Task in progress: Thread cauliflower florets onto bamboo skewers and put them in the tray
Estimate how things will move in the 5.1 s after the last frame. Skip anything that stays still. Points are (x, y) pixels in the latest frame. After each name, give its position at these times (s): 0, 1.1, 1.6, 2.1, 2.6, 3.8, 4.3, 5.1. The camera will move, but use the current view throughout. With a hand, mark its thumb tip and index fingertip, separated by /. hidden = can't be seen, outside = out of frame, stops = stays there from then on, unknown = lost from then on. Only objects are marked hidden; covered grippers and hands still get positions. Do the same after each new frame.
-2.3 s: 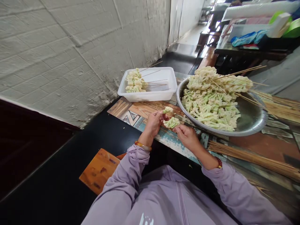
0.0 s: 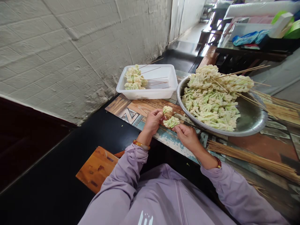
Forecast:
bamboo skewer with cauliflower florets: (172, 123) (172, 123) (173, 121) (171, 119) (169, 119) (168, 120) (167, 119) (170, 117)
right hand: (176, 127)/(172, 131) (176, 127)/(173, 132) (175, 125)/(173, 129) (175, 123)/(174, 130) (174, 124)/(173, 129) (172, 126)/(171, 130) (170, 124)/(168, 128) (173, 123)/(170, 127)

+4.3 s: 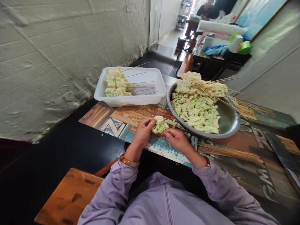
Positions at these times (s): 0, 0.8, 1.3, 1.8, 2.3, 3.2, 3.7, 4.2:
bamboo skewer with cauliflower florets: (161, 128) (163, 125) (163, 125) (164, 125) (167, 124) (168, 123) (168, 124) (169, 126)
small pale cauliflower floret: (159, 119) (162, 116) (162, 117) (162, 117) (164, 116) (168, 116) (168, 117) (165, 118)
left hand: (157, 120)/(157, 123) (162, 118)/(161, 120) (163, 119)/(163, 120) (160, 120)/(161, 118) (166, 121)/(163, 118) (172, 125)/(166, 119) (172, 126)/(167, 122) (167, 122)/(159, 118)
right hand: (164, 133)/(162, 137) (167, 131)/(164, 135) (167, 131)/(163, 135) (168, 130)/(164, 133) (169, 131)/(165, 134) (172, 131)/(170, 136) unknown

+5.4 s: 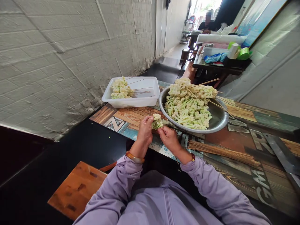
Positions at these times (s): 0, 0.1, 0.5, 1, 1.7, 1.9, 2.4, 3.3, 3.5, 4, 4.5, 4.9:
green-stemmed cauliflower floret: hidden hidden hidden hidden hidden hidden (175, 102) (146, 97) (146, 110) (146, 114) stops
left hand: (155, 118)/(154, 120) (156, 118)/(154, 119) (155, 116)/(155, 117) (152, 100)/(152, 101) (173, 111)/(175, 111) (172, 110)/(174, 110) (173, 107)/(175, 106) (146, 100)/(144, 98) (146, 111)/(144, 108) (148, 115)/(145, 112) (148, 113)/(144, 108) (147, 112)/(145, 110)

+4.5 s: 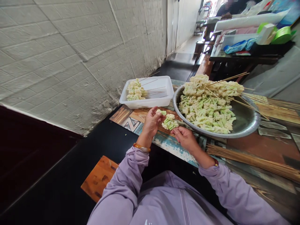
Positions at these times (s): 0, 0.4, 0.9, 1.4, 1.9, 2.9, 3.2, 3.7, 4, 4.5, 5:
green-stemmed cauliflower floret: (161, 112) (162, 113) (162, 113) (161, 115) (162, 115) (163, 117) stops
left hand: (163, 113)/(158, 109) (161, 113)/(160, 111) (161, 113)/(159, 111) (162, 115)/(159, 113) (163, 115)/(160, 113) (164, 115)/(162, 114) (161, 116)/(162, 116) (162, 118)/(160, 120) (163, 119)/(160, 121) (165, 120)/(163, 122) (163, 117)/(163, 118)

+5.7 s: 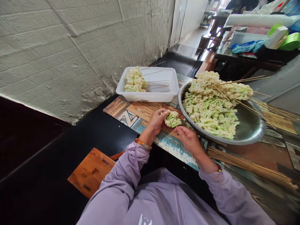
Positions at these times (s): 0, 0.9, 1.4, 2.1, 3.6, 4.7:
bamboo skewer with cauliflower florets: (173, 119) (172, 117) (172, 119) (173, 120) (168, 122) (156, 115)
small pale cauliflower floret: (174, 114) (174, 113) (173, 113) (175, 115) (172, 116) (156, 109)
green-stemmed cauliflower floret: (169, 114) (165, 113) (166, 115) (167, 118) (163, 117) (147, 111)
left hand: (171, 112)/(168, 114) (154, 102)/(164, 109) (169, 112)/(166, 110) (170, 113)/(169, 113) (158, 114)/(165, 116) (140, 113)/(145, 112)
right hand: (177, 129)/(174, 133) (178, 127)/(175, 132) (176, 130)/(172, 132) (177, 131)/(173, 133) (175, 130)/(171, 133) (162, 125)/(163, 126)

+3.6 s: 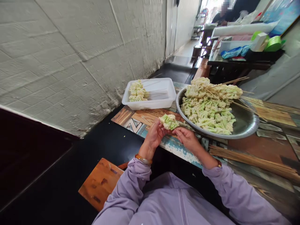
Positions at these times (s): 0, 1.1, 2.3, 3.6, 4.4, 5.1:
bamboo skewer with cauliflower florets: (169, 123) (158, 118) (149, 83) hidden (162, 95) (162, 95)
small pale cauliflower floret: (172, 117) (157, 112) hidden hidden hidden hidden
green-stemmed cauliflower floret: (164, 119) (150, 115) hidden hidden hidden hidden
left hand: (159, 117)/(165, 118) (143, 117)/(148, 116) (129, 93)/(131, 97) unknown
right hand: (175, 129)/(173, 133) (163, 126)/(164, 127) (151, 113)/(150, 113) (162, 124)/(159, 125) (162, 125)/(159, 125) (161, 125)/(156, 125)

